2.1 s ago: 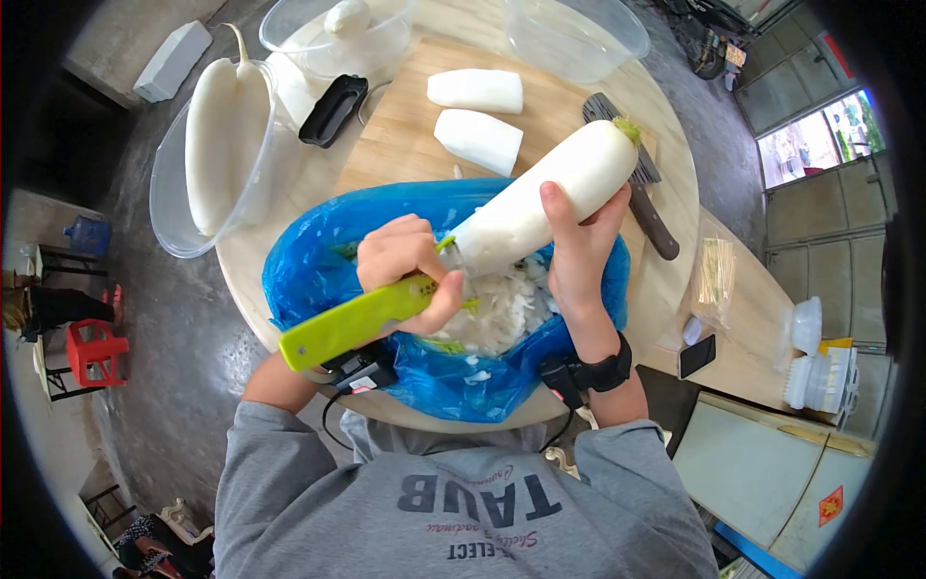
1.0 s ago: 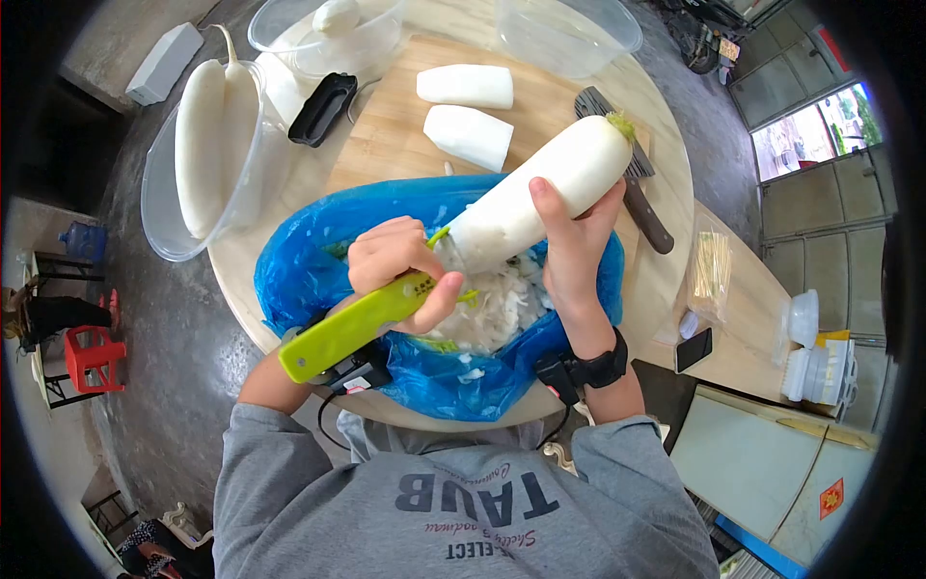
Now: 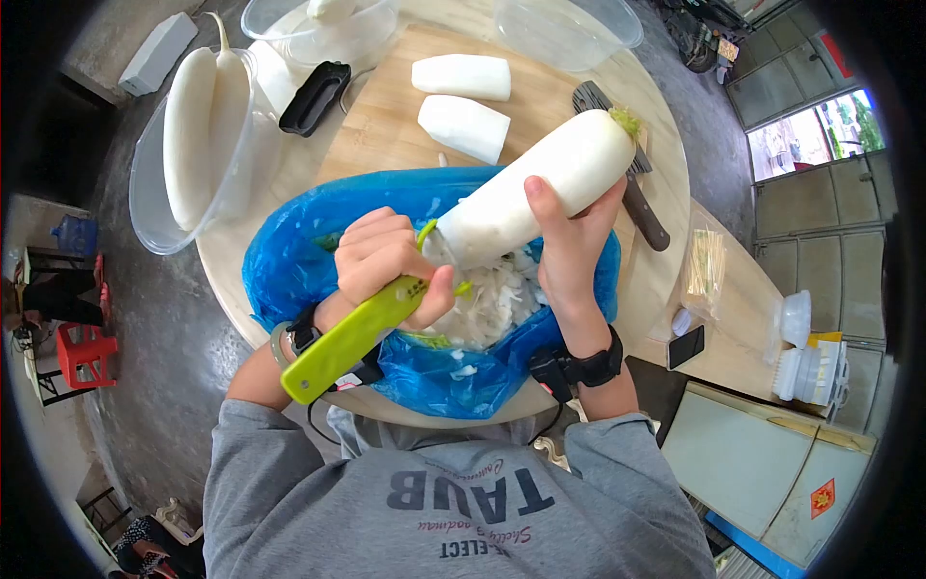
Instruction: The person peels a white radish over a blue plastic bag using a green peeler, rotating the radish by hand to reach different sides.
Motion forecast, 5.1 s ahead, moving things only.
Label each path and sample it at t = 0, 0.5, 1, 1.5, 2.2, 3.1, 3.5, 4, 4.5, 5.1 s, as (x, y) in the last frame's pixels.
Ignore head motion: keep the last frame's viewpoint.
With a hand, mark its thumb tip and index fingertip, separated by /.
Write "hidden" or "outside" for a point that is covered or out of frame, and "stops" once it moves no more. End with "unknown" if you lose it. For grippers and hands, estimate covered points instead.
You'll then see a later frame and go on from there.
green vegetable peeler: (368, 330) (375, 341) (388, 331) (398, 317) (365, 310) (327, 252) (372, 271) (350, 293) (351, 302) (366, 298)
left hand: (445, 261)/(421, 273) (446, 268)/(422, 285) (448, 266)/(426, 281) (471, 269)/(449, 273) (439, 257)/(412, 268) (335, 226)/(378, 210) (446, 236)/(434, 231) (431, 246)/(411, 254) (431, 248)/(411, 261) (453, 256)/(429, 264)

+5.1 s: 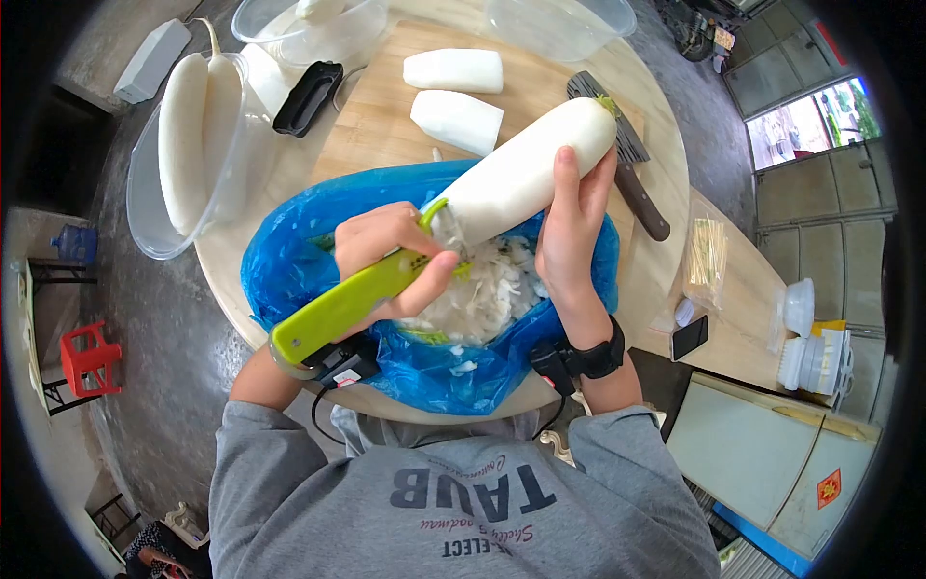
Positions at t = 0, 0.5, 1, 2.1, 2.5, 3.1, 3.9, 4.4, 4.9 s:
large white radish: (522, 174) (521, 173) (519, 173) (517, 176) (519, 182) (535, 190) stops
green vegetable peeler: (362, 295) (378, 298) (383, 307) (375, 308) (343, 305) (342, 300) (322, 242) (370, 272) (372, 280)
left hand: (448, 251)/(424, 259) (452, 249)/(428, 262) (480, 265)/(434, 261) (446, 236)/(420, 259) (426, 235)/(396, 254) (424, 243)/(397, 251) (383, 209)/(364, 237) (451, 242)/(433, 240) (443, 234)/(422, 244)
right hand: (567, 149)/(596, 120) (564, 147)/(592, 120) (564, 146)/(594, 120) (559, 146)/(595, 122) (550, 154)/(596, 127) (626, 147)/(599, 133) (611, 146)/(603, 135) (607, 142)/(600, 134) (606, 142)/(601, 133)

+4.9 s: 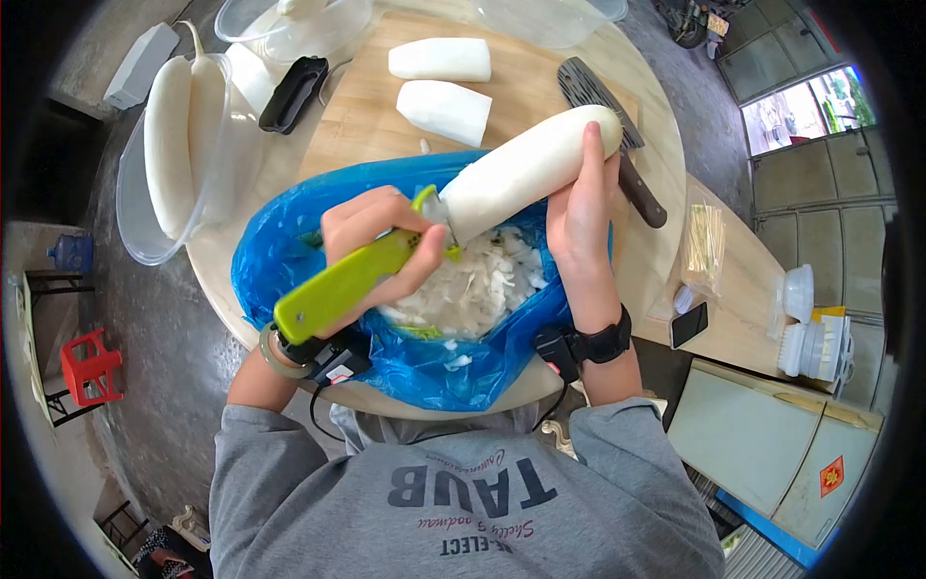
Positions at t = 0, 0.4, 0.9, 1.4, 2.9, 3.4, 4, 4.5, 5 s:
green vegetable peeler: (359, 276) (359, 273) (360, 288) (348, 285) (372, 263) (353, 273) (330, 258) (348, 253) (334, 251)
left hand: (431, 226)/(409, 238) (434, 238)/(407, 247) (441, 233)/(412, 244) (425, 243)/(405, 247) (450, 231)/(431, 233) (440, 236)/(420, 238) (430, 219)/(407, 234) (442, 226)/(415, 228) (438, 225)/(410, 232)
right hand: (597, 127)/(593, 119) (596, 126)/(592, 118) (596, 125)/(591, 118) (595, 126)/(591, 118) (560, 131)/(593, 114) stops

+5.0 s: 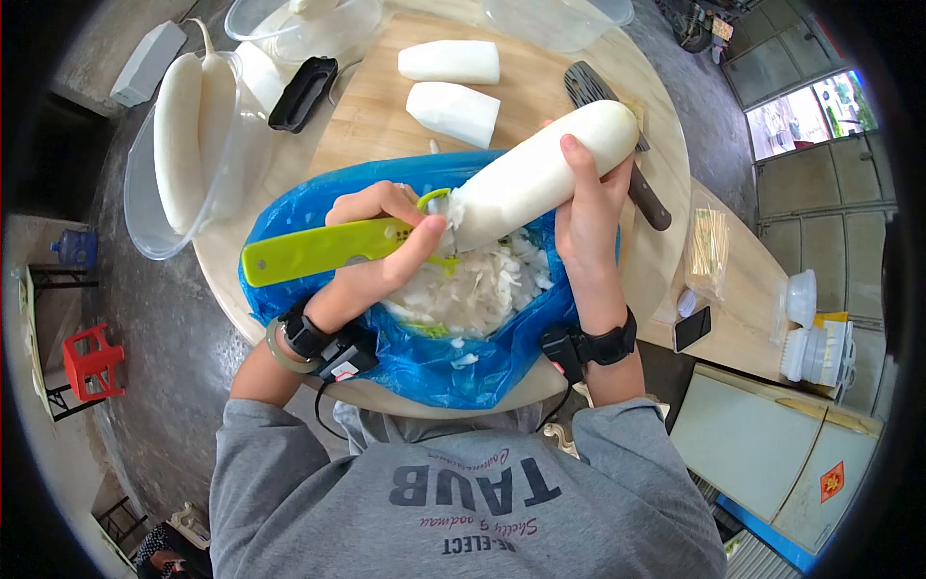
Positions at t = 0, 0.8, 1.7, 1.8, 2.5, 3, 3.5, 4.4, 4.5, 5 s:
green vegetable peeler: (344, 248) (356, 252) (347, 256) (350, 266) (352, 267) (364, 269) (355, 276) (364, 259) (361, 231) (349, 253)
left hand: (447, 224)/(420, 231) (446, 219)/(424, 227) (429, 241)/(414, 241) (433, 236)/(417, 237) (443, 230)/(421, 234) (436, 232)/(419, 234) (439, 235)/(414, 242) (446, 224)/(429, 222) (429, 227)/(415, 227) (429, 226)/(407, 234)
right hand: (567, 138)/(595, 116) (567, 133)/(600, 117) (566, 132)/(601, 118) (568, 131)/(601, 118) (575, 131)/(609, 112) (569, 132)/(618, 116) (566, 133)/(621, 116) (564, 133)/(628, 117) stops

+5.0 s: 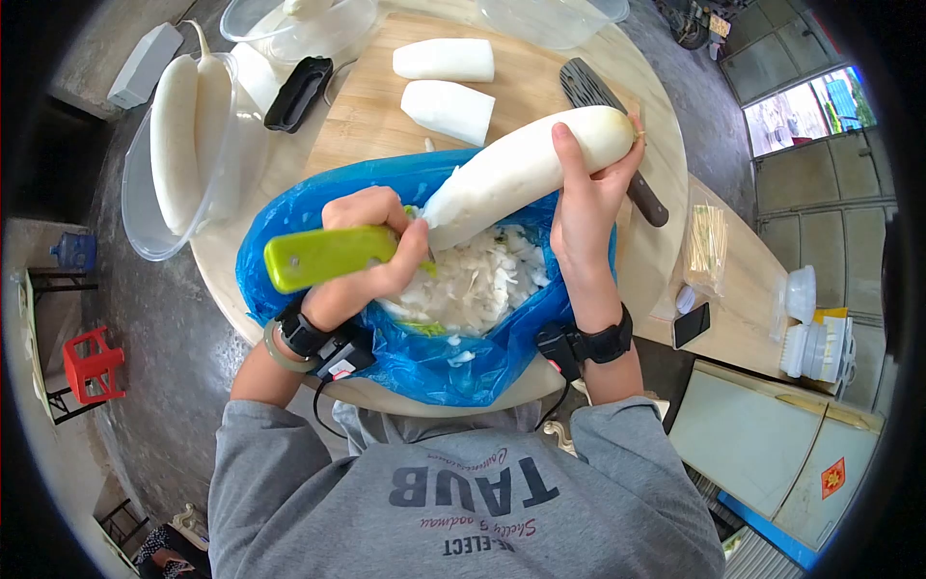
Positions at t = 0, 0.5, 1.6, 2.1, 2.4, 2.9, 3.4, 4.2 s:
green vegetable peeler: (344, 252) (354, 268) (369, 265) (358, 229) (355, 250) (356, 226) (358, 270) (351, 252)
left hand: (425, 224)/(402, 233) (436, 224)/(417, 232) (449, 226)/(430, 226) (433, 223)/(418, 223) (436, 212)/(418, 224) (429, 216)/(410, 225) (444, 224)/(422, 236) (442, 215)/(419, 216)

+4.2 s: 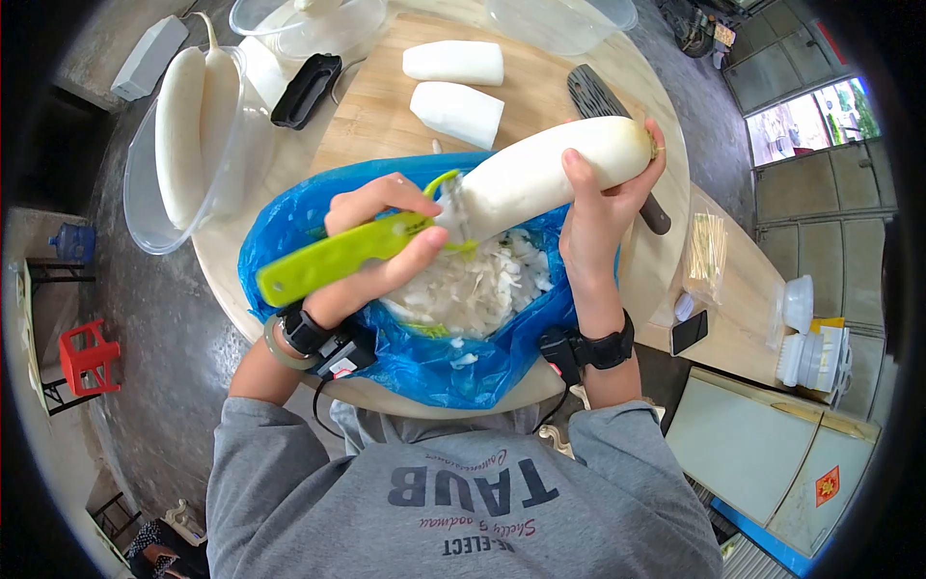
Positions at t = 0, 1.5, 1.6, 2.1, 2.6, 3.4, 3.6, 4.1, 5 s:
large white radish: (541, 174) (544, 182) (544, 185) (545, 193) (551, 187) (548, 188) (540, 193) (550, 188) (545, 197)
green vegetable peeler: (359, 252) (343, 247) (354, 239) (325, 222) (364, 256) (374, 259) (338, 237) (369, 252) (336, 240)
left hand: (451, 217)/(428, 217) (426, 219)/(415, 223) (432, 216)/(421, 222) (405, 212)/(400, 219) (439, 242)/(438, 236) (456, 240)/(441, 242) (425, 221)/(413, 223) (452, 233)/(435, 234) (427, 227)/(410, 231)
right hand: (569, 150)/(644, 121) (609, 152)/(632, 115) (615, 150)/(627, 117) (643, 152)/(620, 121) (649, 148)/(615, 114) (642, 144)/(618, 120) (640, 142)/(618, 121) (621, 143)/(620, 122) (628, 148)/(621, 123)

